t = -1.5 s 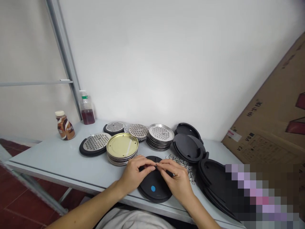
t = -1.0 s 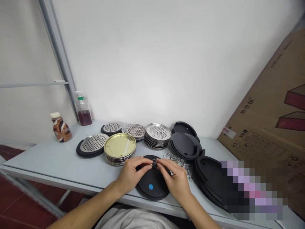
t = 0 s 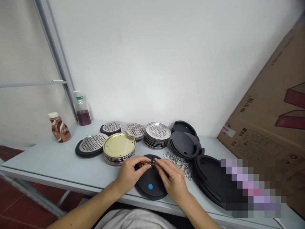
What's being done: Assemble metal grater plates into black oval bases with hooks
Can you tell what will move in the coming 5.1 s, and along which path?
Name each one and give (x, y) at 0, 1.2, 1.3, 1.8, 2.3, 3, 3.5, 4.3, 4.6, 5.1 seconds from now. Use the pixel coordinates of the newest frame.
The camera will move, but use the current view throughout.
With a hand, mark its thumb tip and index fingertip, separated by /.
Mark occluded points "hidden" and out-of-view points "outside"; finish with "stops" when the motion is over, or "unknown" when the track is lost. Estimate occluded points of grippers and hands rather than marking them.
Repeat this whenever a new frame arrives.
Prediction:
left hand: (150, 165)/(151, 163) (149, 165)/(151, 163) (150, 166)/(153, 163) (150, 165)/(152, 165) (149, 164)/(154, 161) (148, 164)/(153, 164) (150, 167)/(152, 166) (150, 164)/(151, 167) (150, 163)/(149, 169) (150, 165)/(153, 162)
right hand: (159, 167)/(153, 159) (160, 163)/(154, 161) (160, 163)/(154, 162) (157, 166)/(151, 163) (158, 166)/(152, 163) (157, 167)/(151, 163) (157, 167)/(150, 164) (157, 169)/(150, 162) (156, 172)/(149, 161) (160, 166)/(153, 159)

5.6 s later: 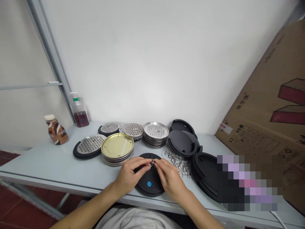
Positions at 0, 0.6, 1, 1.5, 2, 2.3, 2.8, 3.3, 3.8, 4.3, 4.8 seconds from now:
black oval base with blue sticker and grater face: (150, 177) (150, 177) (150, 177) (150, 177) (150, 177) (150, 177) (150, 177) (151, 179) (149, 187) stops
left hand: (149, 166)/(153, 161) (149, 167)/(155, 162) (147, 163)/(152, 159) (148, 165)/(153, 163) (150, 168)/(153, 167) (149, 165)/(151, 166) (151, 158)/(154, 159) (150, 163)/(153, 165) (148, 160)/(152, 161) (146, 160)/(151, 160) (145, 160)/(150, 160)
right hand: (157, 165)/(151, 165) (156, 168)/(151, 171) (156, 169)/(151, 171) (155, 167)/(150, 164) (153, 171)/(153, 157) (154, 168)/(151, 163) (157, 160)/(155, 162) (157, 165)/(155, 167) (156, 162)/(152, 163) (155, 162)/(149, 163) (156, 162)/(149, 163)

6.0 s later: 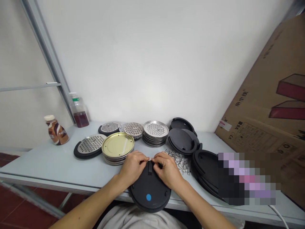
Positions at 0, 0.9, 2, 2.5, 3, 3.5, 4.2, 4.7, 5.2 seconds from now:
black oval base with blue sticker and grater face: (150, 185) (150, 185) (150, 184) (151, 186) (151, 184) (153, 178) (117, 117) (113, 121) (110, 123)
small metal hook: (151, 159) (153, 159) (154, 159) (158, 159) (159, 160) hidden hidden hidden hidden
left hand: (146, 160)/(152, 162) (147, 160)/(153, 162) (146, 160)/(153, 159) (155, 169)/(157, 162) (146, 202)/(167, 185) (150, 185)/(160, 170) (105, 112)/(107, 113) unknown
right hand: (156, 163)/(151, 166) (158, 163)/(154, 166) (160, 162)/(157, 163) (163, 158)/(158, 157) (165, 159)/(159, 157) (168, 152)/(165, 151) (165, 151)/(158, 159) (161, 154)/(156, 161) (159, 156)/(155, 164)

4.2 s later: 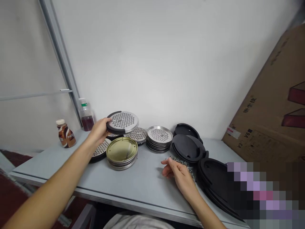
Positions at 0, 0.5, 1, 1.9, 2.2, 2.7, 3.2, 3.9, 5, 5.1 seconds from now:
black oval base with blue sticker and grater face: (122, 122) (118, 125) (115, 128) stops
gold metal plate: (122, 149) (122, 149) (122, 149) (122, 149) (122, 149) (120, 146) (154, 183) (157, 178) stops
right hand: (169, 158)/(161, 166) (165, 161)/(159, 168) (163, 163)/(159, 171) (162, 166)/(159, 169) (158, 174)/(157, 171) (158, 191)/(157, 172) (166, 205)/(166, 164) (165, 208)/(165, 165) (165, 202)/(164, 166) (165, 202)/(164, 166)

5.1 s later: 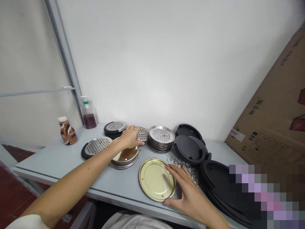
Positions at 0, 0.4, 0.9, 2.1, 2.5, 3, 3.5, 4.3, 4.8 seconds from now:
perforated silver grater plate: (140, 134) (139, 133) (139, 132) (158, 176) stops
left hand: (144, 143)/(141, 129) (140, 135)/(138, 132) (139, 135)/(136, 133) (149, 192)/(154, 176) (150, 196)/(156, 175) (150, 195)/(155, 175) (150, 201)/(155, 175) (157, 195)/(163, 174) (157, 193)/(159, 177)

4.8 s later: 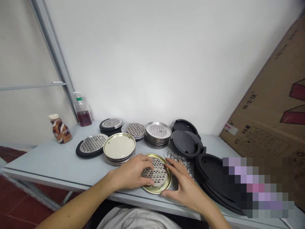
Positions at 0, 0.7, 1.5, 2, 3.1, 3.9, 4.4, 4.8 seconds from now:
perforated silver grater plate: (154, 172) (155, 165) (153, 171) (153, 172) (154, 175) stops
left hand: (154, 187)/(156, 172) (149, 191)/(155, 167) (146, 192)/(149, 170) (147, 194)/(149, 170) (155, 200)/(156, 172) (155, 200)/(156, 173) (154, 201)/(155, 173) (152, 201)/(154, 165)
right hand: (162, 195)/(162, 164) (166, 160)/(166, 166) (164, 167)/(166, 169) (169, 167)/(165, 163) (169, 169)/(163, 165) (170, 171)/(161, 164) stops

